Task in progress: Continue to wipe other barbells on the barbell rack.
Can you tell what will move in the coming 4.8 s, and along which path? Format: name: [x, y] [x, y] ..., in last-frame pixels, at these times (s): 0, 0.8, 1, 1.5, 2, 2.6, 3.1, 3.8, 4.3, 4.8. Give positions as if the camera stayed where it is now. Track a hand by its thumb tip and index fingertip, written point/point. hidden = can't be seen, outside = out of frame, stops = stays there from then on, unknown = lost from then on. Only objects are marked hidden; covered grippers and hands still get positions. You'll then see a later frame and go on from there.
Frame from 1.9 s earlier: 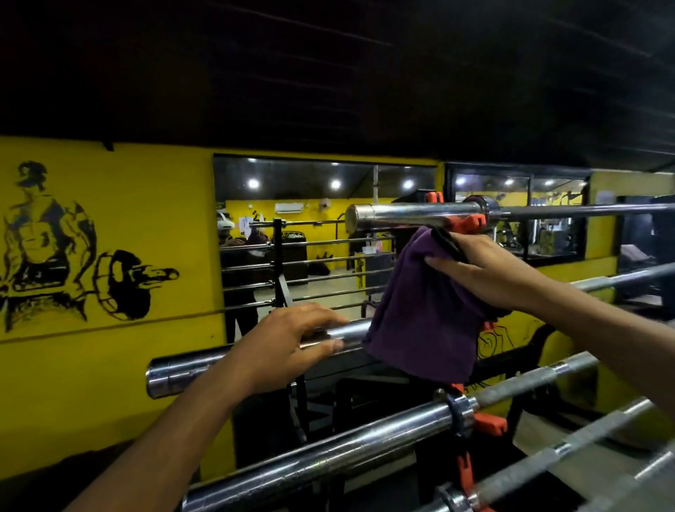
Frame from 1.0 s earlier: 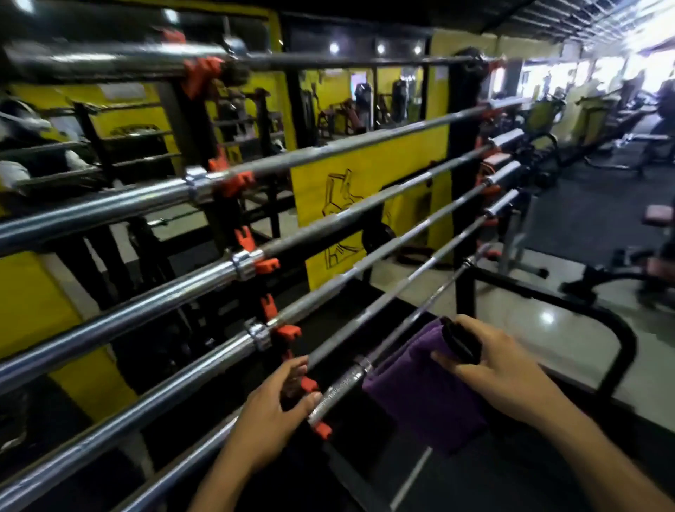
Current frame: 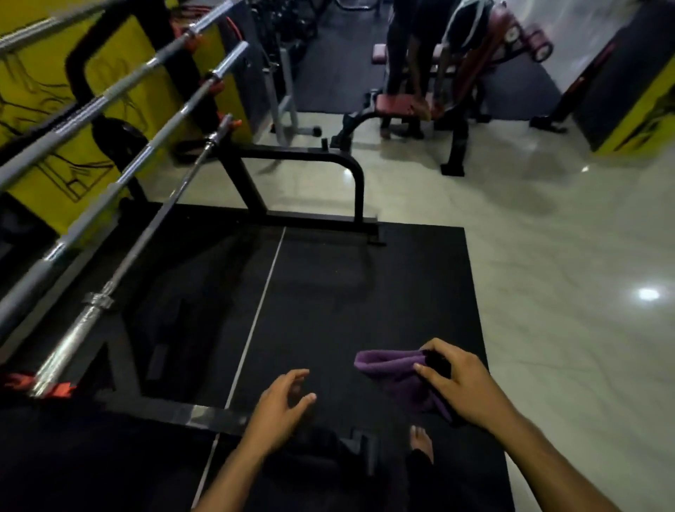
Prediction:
purple towel: [406, 378] [446, 212] [398, 170] [336, 118] [274, 48] outside outside outside outside outside
left hand: [316, 398]/[312, 377] [429, 209]/[429, 203] [403, 161]/[401, 153] [320, 106]/[319, 100] [250, 36]/[248, 26] outside outside outside stops
right hand: [415, 368]/[418, 363] [460, 223]/[456, 203] [398, 173]/[394, 172] [331, 95]/[329, 102] [269, 36]/[266, 45] outside outside outside outside outside

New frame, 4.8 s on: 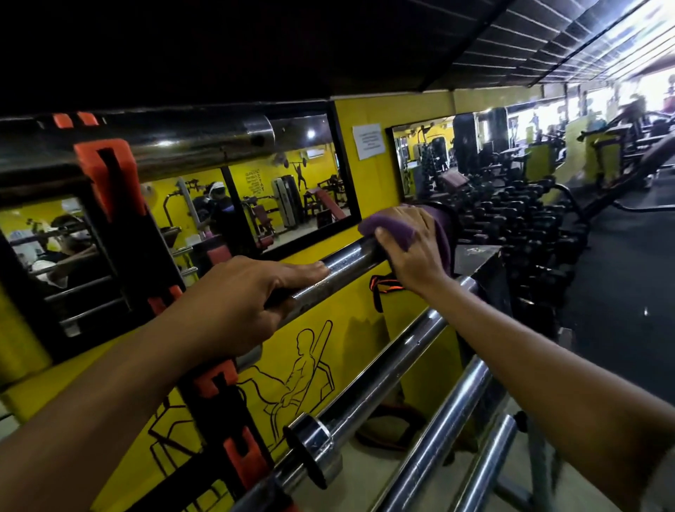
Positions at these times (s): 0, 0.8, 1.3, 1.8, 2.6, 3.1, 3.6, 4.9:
purple towel: [409, 230] [387, 261] [385, 254] [388, 254] [319, 292] [313, 318] [303, 326] outside
left hand: [298, 297]/[335, 254] [235, 334]/[262, 280] [234, 336]/[254, 275] [234, 337]/[253, 277] [181, 370]/[218, 303] [179, 372]/[218, 308] [180, 373]/[216, 306] outside
right hand: [382, 225]/[374, 229] [336, 228]/[348, 234] [354, 239]/[352, 237] [361, 222]/[362, 226] [223, 283]/[253, 297] [220, 280]/[246, 299] [283, 303]/[258, 310] outside

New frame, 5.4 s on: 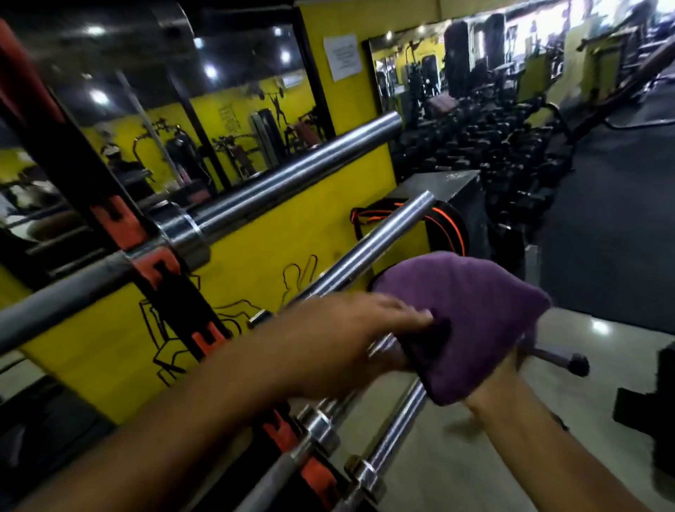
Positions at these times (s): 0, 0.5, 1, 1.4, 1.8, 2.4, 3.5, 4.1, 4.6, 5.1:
purple towel: [461, 317] [413, 176] [347, 168] [382, 139] [369, 152] [347, 181] [318, 186] [247, 272] [304, 258] [243, 292]
left hand: [412, 347]/[450, 299] [253, 215]/[275, 168] [252, 211]/[270, 175] [252, 207]/[269, 172] [240, 203]/[266, 168] [222, 201]/[236, 164] [152, 241]/[183, 196] [94, 284]/[138, 236] [93, 283]/[142, 239] [79, 290]/[125, 242]

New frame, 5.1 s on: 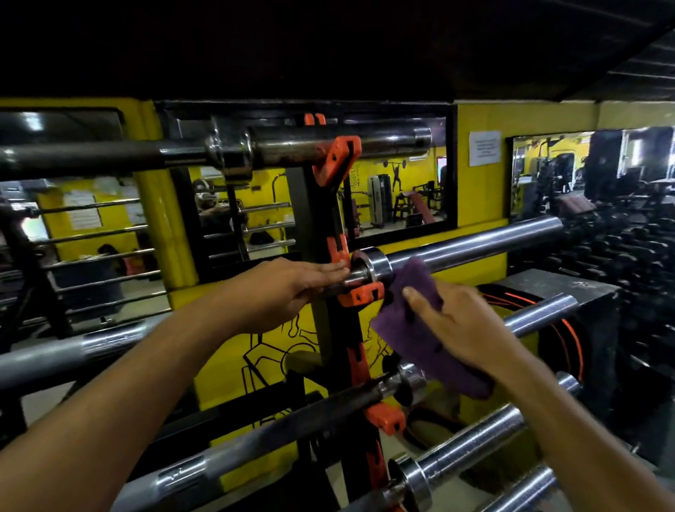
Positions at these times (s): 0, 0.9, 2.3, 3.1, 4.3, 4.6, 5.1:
purple towel: [424, 329] [394, 270] [409, 348] [320, 277] [180, 318] [264, 284] [201, 311]
left hand: [313, 288]/[350, 265] [294, 296]/[327, 269] [295, 297]/[325, 272] [278, 303]/[321, 276] [40, 377]/[81, 342] [40, 373]/[78, 337] [13, 381]/[57, 339]
right hand: [410, 280]/[424, 297] [363, 244]/[374, 247] [423, 315]/[416, 309] [323, 279]/[335, 253] [168, 336]/[196, 302] [268, 278]/[277, 280] [200, 314]/[226, 291]

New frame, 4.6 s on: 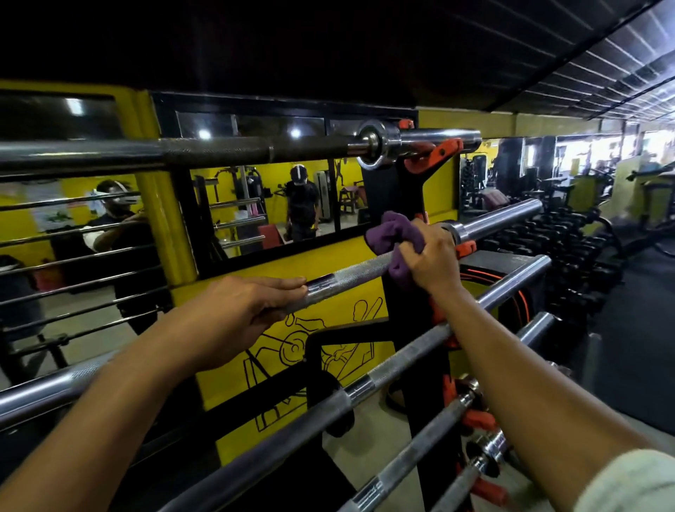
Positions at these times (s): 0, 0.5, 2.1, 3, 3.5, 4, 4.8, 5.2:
purple towel: [399, 245] [357, 267] [411, 292] [410, 256] [408, 259] [354, 332] [311, 303] [341, 364]
left hand: [285, 312]/[318, 281] [274, 317]/[312, 281] [268, 319]/[303, 285] [268, 320]/[303, 286] [264, 319]/[299, 285] [268, 320]/[300, 284] [244, 330]/[271, 294] [247, 325]/[267, 292]
right hand: [404, 239]/[409, 241] [366, 267]/[369, 252] [450, 263]/[420, 261] [441, 220]/[415, 232] [436, 210]/[399, 237] [369, 291]/[362, 282] [297, 277]/[311, 278] [350, 330]/[339, 345]

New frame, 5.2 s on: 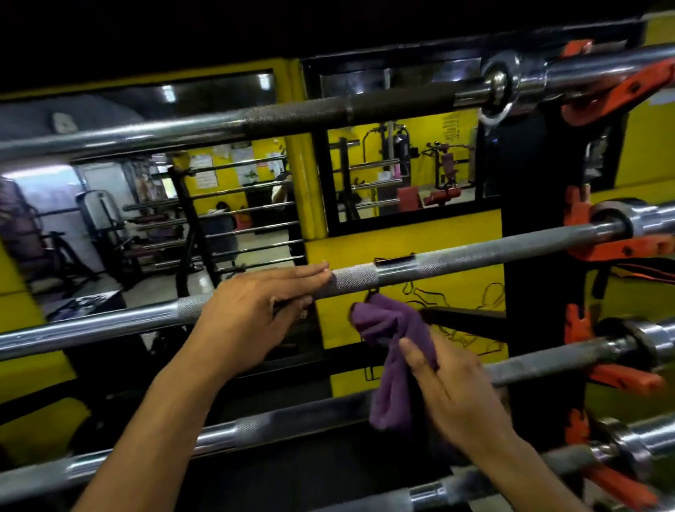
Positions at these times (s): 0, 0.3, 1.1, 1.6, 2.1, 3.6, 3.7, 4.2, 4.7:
purple towel: [399, 359] [422, 354] [385, 371] [328, 285] [213, 317] [207, 323] [199, 312] [39, 357] [87, 338]
left hand: [310, 295]/[331, 267] [311, 298]/[330, 267] [306, 299]/[323, 267] [141, 298]/[140, 269] [120, 310]/[126, 278] [50, 354]/outside outside outside outside
right hand: [414, 326]/[405, 338] [430, 308]/[415, 314] [374, 310]/[359, 331] [339, 310]/[330, 257] [177, 322]/[202, 276] [168, 319]/[179, 274] [163, 302]/[181, 263] outside/[26, 317] [31, 316]/[104, 302]

